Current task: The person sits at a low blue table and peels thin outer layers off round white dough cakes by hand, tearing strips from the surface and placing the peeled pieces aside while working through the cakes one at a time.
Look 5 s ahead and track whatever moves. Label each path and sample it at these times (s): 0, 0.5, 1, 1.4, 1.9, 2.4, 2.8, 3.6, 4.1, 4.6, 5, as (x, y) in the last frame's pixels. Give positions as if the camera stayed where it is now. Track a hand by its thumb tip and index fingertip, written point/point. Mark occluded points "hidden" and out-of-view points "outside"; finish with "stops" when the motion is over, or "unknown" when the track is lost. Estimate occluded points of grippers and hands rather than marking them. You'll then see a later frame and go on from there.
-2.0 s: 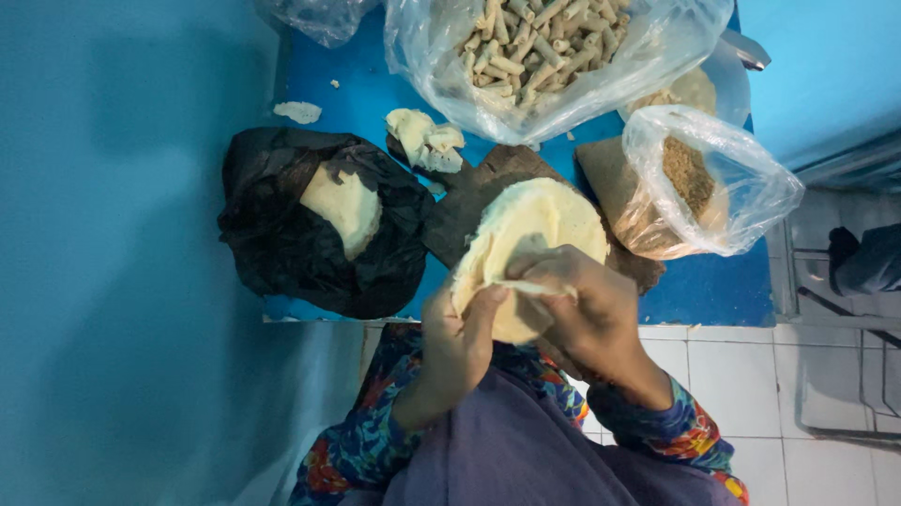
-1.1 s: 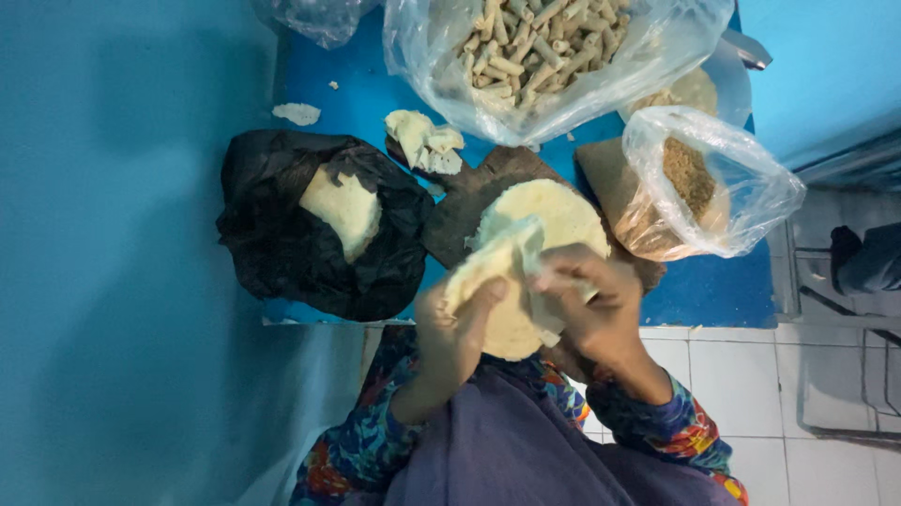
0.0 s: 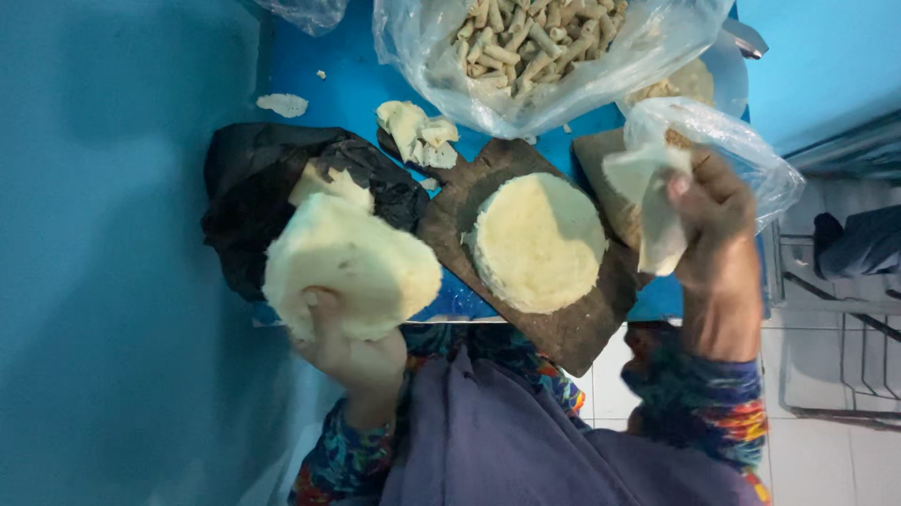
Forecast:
stack of round dough wrappers: (349, 270) (364, 266) (385, 264) (402, 256) (478, 259) (502, 239) (503, 254) (513, 248) (511, 256) (501, 271) (498, 277)
thin round dough wrapper: (652, 204) (525, 234) (532, 230) (555, 230) stops
left hand: (315, 296)/(311, 256) (331, 288)/(323, 254) (351, 283)/(343, 252) (363, 269)/(358, 235) (427, 274)/(454, 251) (482, 287)/(514, 263) (481, 286)/(500, 255) (511, 309)/(518, 270) (502, 297)/(519, 271) (501, 309)/(488, 259) (485, 301)/(483, 284)
right hand: (677, 172)/(669, 152) (540, 280)/(537, 244) (556, 318)/(538, 277) (539, 318)/(535, 280) (530, 318)/(538, 291) (514, 312)/(524, 293) (535, 296)/(536, 289) (525, 298)/(525, 291) (544, 294)/(539, 291) (537, 291)/(557, 270) (545, 282)/(544, 269)

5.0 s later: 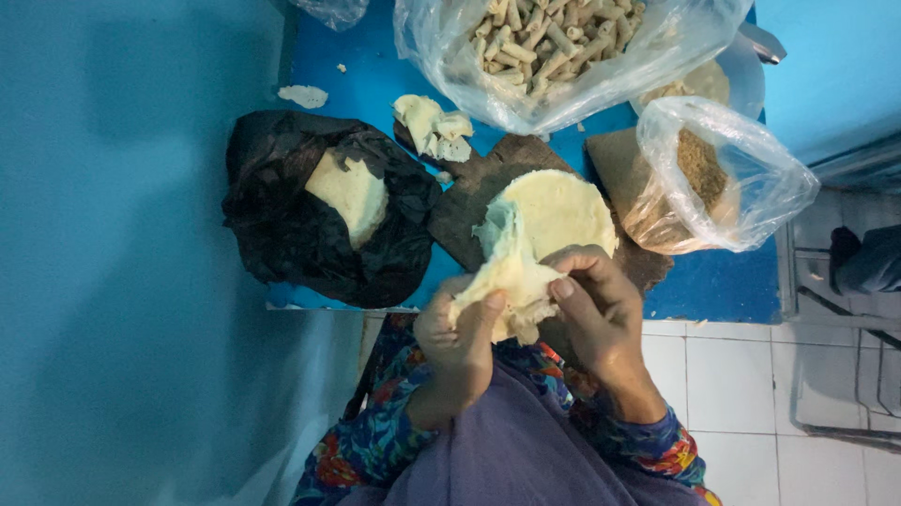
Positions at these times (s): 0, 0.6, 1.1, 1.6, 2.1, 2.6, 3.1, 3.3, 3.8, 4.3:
stack of round dough wrappers: (507, 274) (500, 269) (517, 260) (508, 282) (507, 264) (501, 282) (508, 297) (508, 292) (499, 297) (405, 339)
thin round dough wrapper: hidden hidden hidden hidden hidden (563, 267) (579, 272) (575, 258) (605, 255) (654, 213)
left hand: (492, 297)/(492, 280) (497, 292)/(500, 265) (507, 333)/(499, 291) (484, 296)/(492, 266) (511, 320)/(488, 265) (478, 293)/(487, 262) (493, 291)/(501, 265) (485, 290)/(502, 266) (451, 288)/(464, 278) (332, 306)/(367, 287)
right hand: (554, 281)/(553, 268) (532, 304)/(542, 301) (536, 302)/(548, 285) (557, 277)/(557, 266) (521, 313)/(524, 298) (561, 277)/(566, 234) (565, 264)/(567, 252) (562, 274)/(573, 241) (610, 232)/(604, 222) (640, 197)/(638, 188)

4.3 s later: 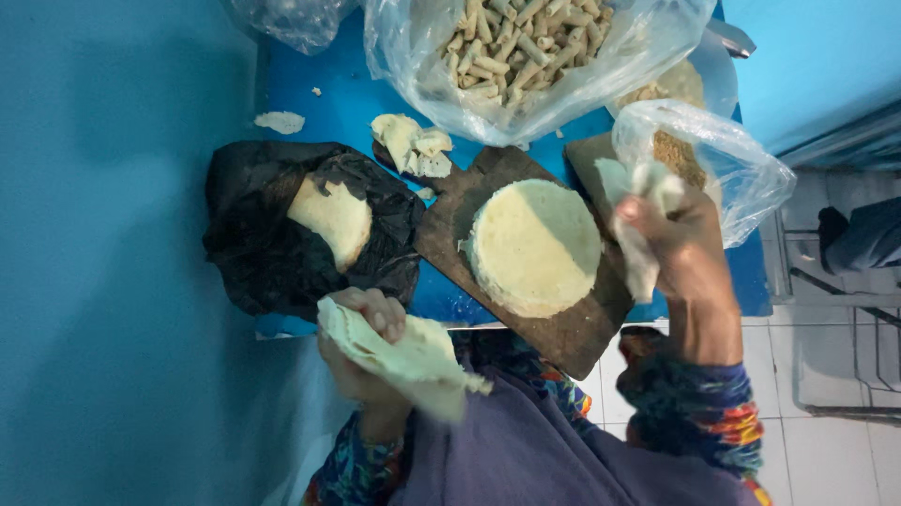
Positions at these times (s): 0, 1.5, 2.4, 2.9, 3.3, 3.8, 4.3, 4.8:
stack of round dough wrappers: (401, 356) (430, 280) (388, 320) (469, 329) (532, 292) (546, 271) (539, 296) (422, 369)
thin round dough wrapper: (636, 218) (538, 232) (536, 240) (533, 222) stops
thin round dough wrapper: hidden hidden hidden hidden hidden hidden (625, 273) (648, 292)
left hand: (326, 329)/(359, 306) (510, 243)/(503, 240) (484, 300)/(484, 281) (464, 296)/(462, 270) (463, 264)/(499, 250) (490, 273)/(529, 255) (523, 303)/(531, 271) (439, 295)/(477, 241)
right hand: (625, 197)/(622, 188) (582, 235)/(566, 211) (590, 300)/(571, 278) (549, 310)/(551, 262) (570, 297)/(588, 248) (558, 319)/(582, 285) (652, 256)/(647, 251) (645, 268)/(655, 259)

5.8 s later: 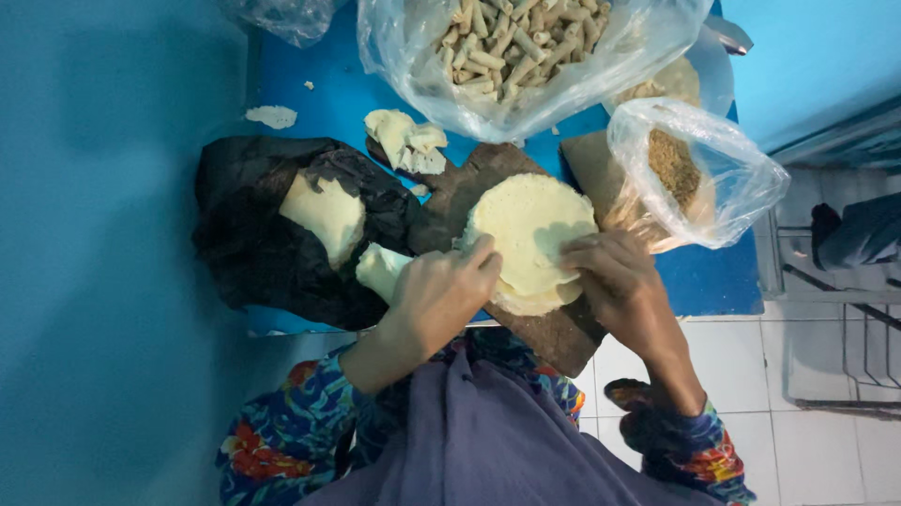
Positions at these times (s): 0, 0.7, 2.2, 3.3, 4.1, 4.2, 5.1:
stack of round dough wrappers: (383, 271) (377, 285) (571, 275) (552, 214) (522, 260) (524, 242) (475, 268)
thin round dough wrapper: (532, 233) (531, 242) (493, 221) stops
thin round dough wrapper: hidden hidden hidden hidden (568, 252) (563, 253) (632, 255)
left hand: (481, 277)/(484, 266) (469, 284)/(474, 260) (519, 289)/(544, 270) (528, 271)/(540, 233) (525, 262)/(528, 253) (534, 267)/(534, 262) (418, 267)/(415, 235)
right hand: (575, 276)/(570, 263) (581, 303)/(565, 277) (618, 235)/(611, 231) (555, 289)/(576, 259) (607, 244)/(597, 236) (580, 272)/(580, 244) (696, 216)/(700, 212)

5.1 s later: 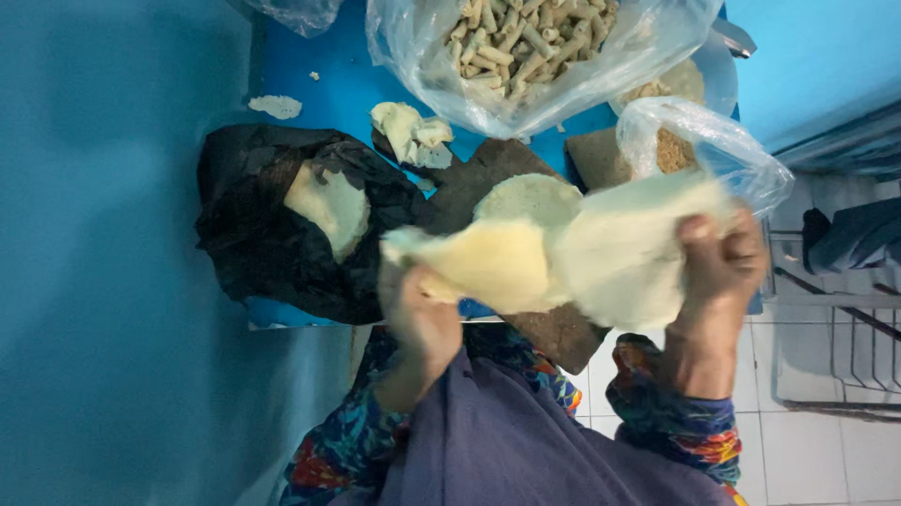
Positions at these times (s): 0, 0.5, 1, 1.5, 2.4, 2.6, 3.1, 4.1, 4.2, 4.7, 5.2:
stack of round dough wrappers: (476, 264) (459, 375) (396, 243) (393, 270) (515, 310) (569, 271) (557, 260) (537, 266) (535, 262) (464, 240) (362, 193)
thin round dough wrapper: (636, 253) (565, 305) (547, 205) (531, 237) (519, 210) stops
thin round dough wrapper: hidden hidden hidden hidden hidden hidden hidden (584, 250) (578, 260) (622, 247) (624, 259)
left hand: (419, 263)/(417, 230) (514, 327)/(527, 284) (491, 251)/(501, 241) (483, 282)/(493, 258) (495, 264)/(497, 235) (510, 262)/(530, 259) (525, 261)/(540, 260) (539, 253)/(538, 239) (540, 260)/(539, 244) (397, 233)/(385, 199) (449, 240)/(416, 174)
right hand: (697, 217)/(700, 213) (582, 310)/(575, 294) (601, 254)/(593, 236) (585, 281)/(574, 264) (550, 311)/(544, 285) (628, 237)/(622, 226) (613, 262)/(637, 232) (611, 242)/(600, 228) (583, 270)/(593, 238) (687, 215)/(691, 214) (654, 241)/(647, 228)

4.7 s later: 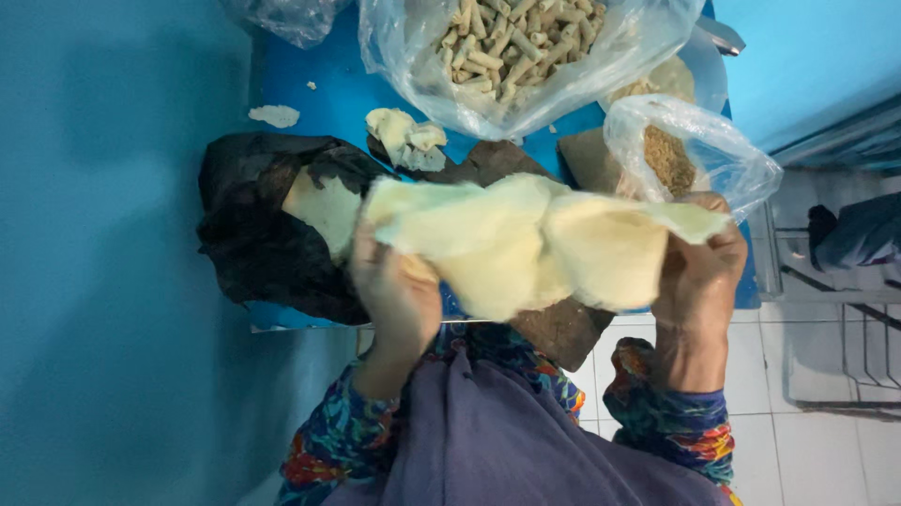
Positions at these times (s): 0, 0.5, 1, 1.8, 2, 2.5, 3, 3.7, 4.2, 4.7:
stack of round dough wrappers: (462, 242) (359, 197) stops
thin round dough wrapper: (619, 246) (621, 257) (567, 270) (588, 247) (587, 251) (563, 250) (567, 242) (556, 254) (566, 272) (573, 255)
left hand: (396, 237)/(384, 203) (446, 242)/(412, 178) (524, 250)/(534, 253) (583, 294)/(565, 198) (579, 276)/(567, 230) (553, 256)/(550, 239) (563, 266)/(558, 244) (547, 255)/(557, 224) (525, 261)/(553, 245) (526, 284)/(539, 255)
right hand: (683, 212)/(688, 211) (651, 238)/(644, 226) (604, 238)/(602, 220) (612, 242)/(601, 234) (616, 242)/(597, 231) (578, 277)/(584, 255) (578, 261)/(577, 255) (589, 244)/(581, 235) (603, 225)/(604, 223) (619, 200)/(617, 197)

